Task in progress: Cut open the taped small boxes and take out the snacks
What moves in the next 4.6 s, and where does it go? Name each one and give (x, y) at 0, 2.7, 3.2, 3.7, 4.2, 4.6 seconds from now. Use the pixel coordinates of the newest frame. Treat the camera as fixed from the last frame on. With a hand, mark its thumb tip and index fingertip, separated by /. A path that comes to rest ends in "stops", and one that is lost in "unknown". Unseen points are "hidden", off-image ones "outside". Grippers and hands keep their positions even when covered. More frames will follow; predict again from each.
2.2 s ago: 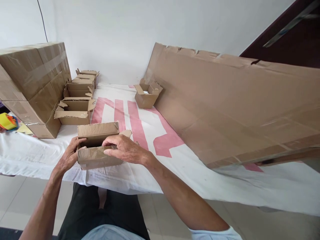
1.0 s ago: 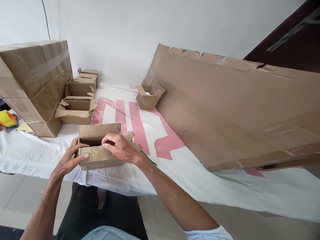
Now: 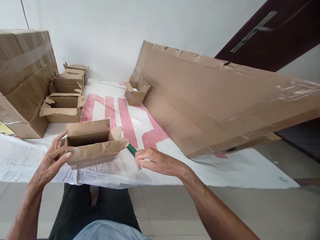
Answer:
left hand: (71, 153)/(76, 150) (78, 154)/(74, 134) (86, 162)/(83, 148) (96, 155)/(94, 161) (87, 159)/(83, 168) (87, 161)/(87, 165)
right hand: (138, 163)/(144, 171) (165, 156)/(154, 161) (131, 155)/(112, 154) (108, 164)/(94, 158) (106, 163)/(102, 159) (107, 161)/(103, 162)

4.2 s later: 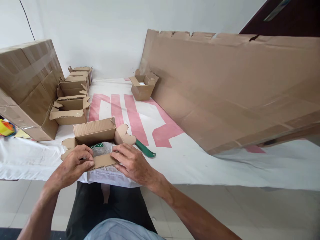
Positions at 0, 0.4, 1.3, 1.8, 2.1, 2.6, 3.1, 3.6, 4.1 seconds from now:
small open cardboard box: (98, 145) (97, 145) (95, 146) (95, 146) (95, 145) (95, 147) (97, 150) (99, 148) (100, 155)
green and clear snack bag: (101, 149) (101, 149) (101, 149) (96, 152) (97, 151) (96, 153) (96, 150) (101, 131) (96, 127)
left hand: (93, 159)/(90, 167) (93, 161)/(94, 164) (87, 167)/(96, 164) (89, 164)/(95, 164) (87, 164)/(97, 163) (88, 166)/(96, 164) (88, 166)/(98, 163) (88, 163)/(96, 160) (85, 147)/(85, 128)
right hand: (113, 162)/(109, 158) (114, 160)/(110, 160) (106, 155)/(104, 149) (110, 154)/(106, 149) (107, 154)/(103, 148) (99, 158)/(95, 152) (94, 141)/(95, 148) (105, 119)/(103, 126) (106, 112)/(99, 119)

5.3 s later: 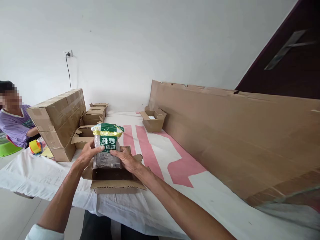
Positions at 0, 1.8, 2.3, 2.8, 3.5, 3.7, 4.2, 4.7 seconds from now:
green and clear snack bag: (107, 146) (104, 143) (105, 145) (103, 144) (103, 142) (101, 132) (98, 126) (82, 124)
left hand: (106, 148)/(105, 141) (102, 153)/(102, 146) (103, 157)/(102, 147) (101, 154)/(99, 146) (101, 151)/(99, 143) (99, 145)/(97, 135) (98, 137)/(95, 128) (83, 137)/(77, 128)
right hand: (109, 151)/(107, 149) (109, 138)/(108, 144) unknown

